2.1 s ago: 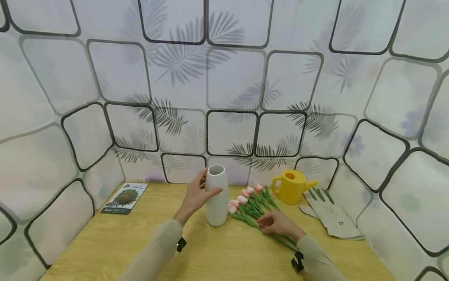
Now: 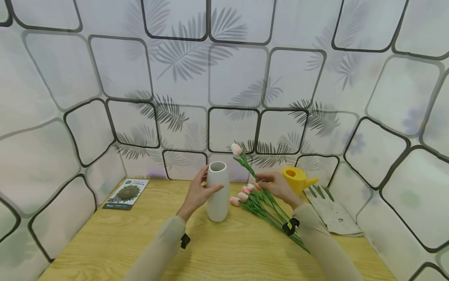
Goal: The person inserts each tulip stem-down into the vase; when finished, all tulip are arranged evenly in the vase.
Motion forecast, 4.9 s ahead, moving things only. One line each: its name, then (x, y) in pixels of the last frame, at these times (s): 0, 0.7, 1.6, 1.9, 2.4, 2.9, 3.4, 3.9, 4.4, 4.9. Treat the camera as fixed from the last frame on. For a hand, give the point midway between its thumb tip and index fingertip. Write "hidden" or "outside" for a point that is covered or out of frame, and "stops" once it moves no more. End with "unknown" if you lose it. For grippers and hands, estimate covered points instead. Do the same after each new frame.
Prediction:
pale pink tulip: (255, 177) (253, 161) (285, 145) (284, 143) (269, 137) (251, 134) (235, 141) (227, 143) (223, 144) (215, 144)
right hand: (256, 179) (253, 163) (280, 145) (281, 141) (264, 137) (243, 139) (229, 150) (223, 157) (221, 157) (218, 158)

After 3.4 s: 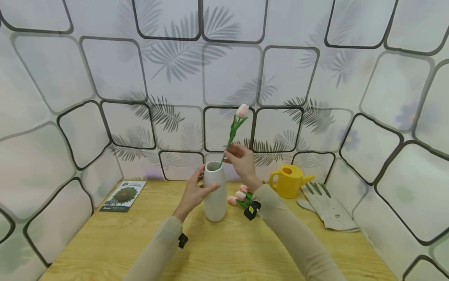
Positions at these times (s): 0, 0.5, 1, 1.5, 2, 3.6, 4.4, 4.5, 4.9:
pale pink tulip: (231, 140) (223, 142) (219, 143) (211, 144) (207, 157) stops
pink tulip: (243, 206) (243, 206) (243, 206) (243, 206) (243, 206) (243, 206) (243, 206) (243, 206) (254, 218)
right hand: (225, 150) (220, 156) (217, 157) (214, 157) (213, 159) (250, 198) unknown

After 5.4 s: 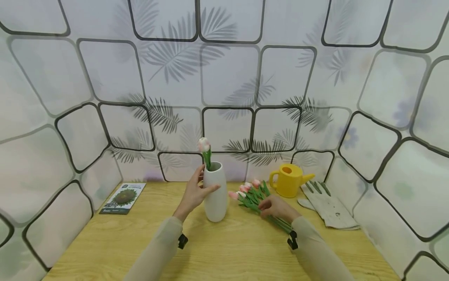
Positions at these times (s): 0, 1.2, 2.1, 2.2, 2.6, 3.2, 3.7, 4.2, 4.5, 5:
pink tulip: (259, 210) (260, 179) (266, 171) (267, 170) (270, 159) (269, 146) (268, 133) (253, 126) (241, 126) (221, 136)
right hand: (259, 211) (260, 176) (266, 167) (267, 165) (270, 155) (269, 142) (265, 129) (250, 125) (238, 128) (220, 143)

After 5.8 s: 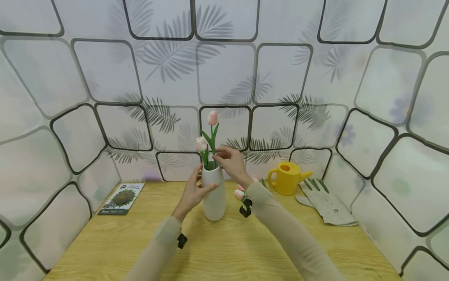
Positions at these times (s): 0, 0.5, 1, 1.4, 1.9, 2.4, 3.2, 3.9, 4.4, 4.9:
pink tulip: (213, 144) (211, 153) stops
pink and white tulip: (244, 200) (244, 200) (244, 200) (244, 200) (244, 200) (244, 200) (244, 200) (260, 214) (258, 207) (260, 193)
right hand: (213, 153) (213, 154) (220, 159) (227, 166) (239, 181) (248, 193) (255, 206) (254, 210) (255, 200) (258, 184)

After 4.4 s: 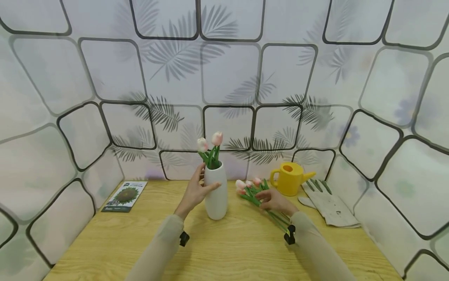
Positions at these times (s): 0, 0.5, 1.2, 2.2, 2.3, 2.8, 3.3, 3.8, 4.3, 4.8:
pink and white tulip: (260, 205) (263, 190) (271, 175) (276, 164) (276, 164) (277, 153) (270, 145) (267, 135) (251, 128) (235, 133)
right hand: (257, 201) (261, 185) (271, 169) (279, 157) (280, 156) (278, 147) (273, 139) (266, 132) (249, 128) (233, 137)

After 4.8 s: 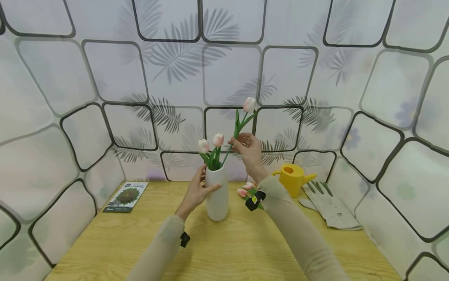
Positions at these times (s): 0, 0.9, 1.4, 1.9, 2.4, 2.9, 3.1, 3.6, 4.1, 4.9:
pink and white tulip: (236, 134) (227, 145) (222, 151) stops
right hand: (234, 138) (223, 152) (221, 153) (221, 158) (234, 168) (251, 182) (256, 188) (259, 201) (259, 207) (255, 203)

